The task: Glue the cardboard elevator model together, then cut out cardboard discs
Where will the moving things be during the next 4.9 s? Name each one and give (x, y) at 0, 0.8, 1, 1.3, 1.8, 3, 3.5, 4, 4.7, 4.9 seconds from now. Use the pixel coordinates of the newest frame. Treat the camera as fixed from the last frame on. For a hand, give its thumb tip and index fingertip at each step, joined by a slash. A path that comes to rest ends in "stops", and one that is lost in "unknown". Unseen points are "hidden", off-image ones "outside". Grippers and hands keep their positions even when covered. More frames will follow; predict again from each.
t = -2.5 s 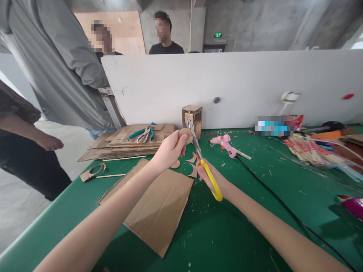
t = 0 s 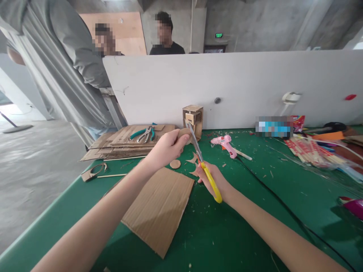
left hand: (190, 136)/(182, 145) (191, 135)/(186, 146) (190, 136)/(182, 148) (188, 139)/(178, 150) (189, 134)/(183, 144) (193, 139)/(184, 145) (194, 137)/(184, 145) (192, 139)/(185, 148) (187, 142)/(179, 151) (186, 143)/(178, 150)

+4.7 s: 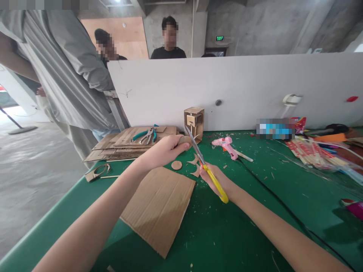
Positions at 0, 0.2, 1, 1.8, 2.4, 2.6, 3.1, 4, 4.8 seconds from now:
small round cardboard piece: (185, 142) (185, 142) (187, 140) (186, 139) (188, 139) (185, 138) (183, 134) (185, 137) (185, 140)
left hand: (188, 144)/(181, 152) (187, 144)/(179, 151) (190, 139)/(183, 150) (190, 140)/(184, 148) (191, 136)/(187, 147) (192, 137)/(188, 147) (186, 135)/(183, 143) (191, 136)/(185, 147) (189, 141)/(182, 150)

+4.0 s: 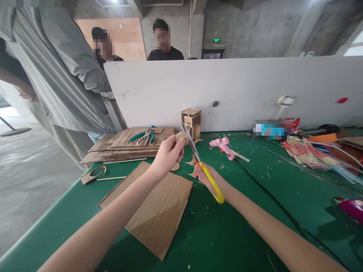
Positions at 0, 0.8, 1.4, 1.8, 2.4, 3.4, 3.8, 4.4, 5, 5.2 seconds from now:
left hand: (187, 138)/(181, 148) (185, 142)/(178, 151) (185, 146)/(177, 154) (186, 143)/(179, 153) (183, 146)/(176, 152) (185, 143)/(179, 153) (187, 139)/(183, 148) (187, 142)/(179, 148) (186, 142)/(181, 152) (185, 142)/(181, 151)

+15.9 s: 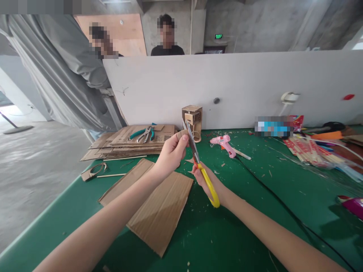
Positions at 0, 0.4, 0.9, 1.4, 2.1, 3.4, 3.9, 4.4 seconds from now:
small round cardboard piece: (183, 136) (183, 137) (182, 138) (180, 138) (176, 139) (173, 142) (173, 141) (176, 142)
left hand: (189, 134)/(186, 146) (189, 135)/(185, 147) (189, 136)/(181, 150) (186, 138)/(178, 150) (182, 139)/(172, 149) (179, 145)/(166, 152) (178, 143)/(168, 151) (182, 143)/(175, 155)
right hand: (192, 168)/(192, 171) (190, 169)/(194, 173) (194, 168)/(193, 171) (194, 168)/(198, 173) (193, 169)/(198, 177) (191, 173)/(196, 177) (192, 172)/(196, 179) (193, 167)/(199, 180)

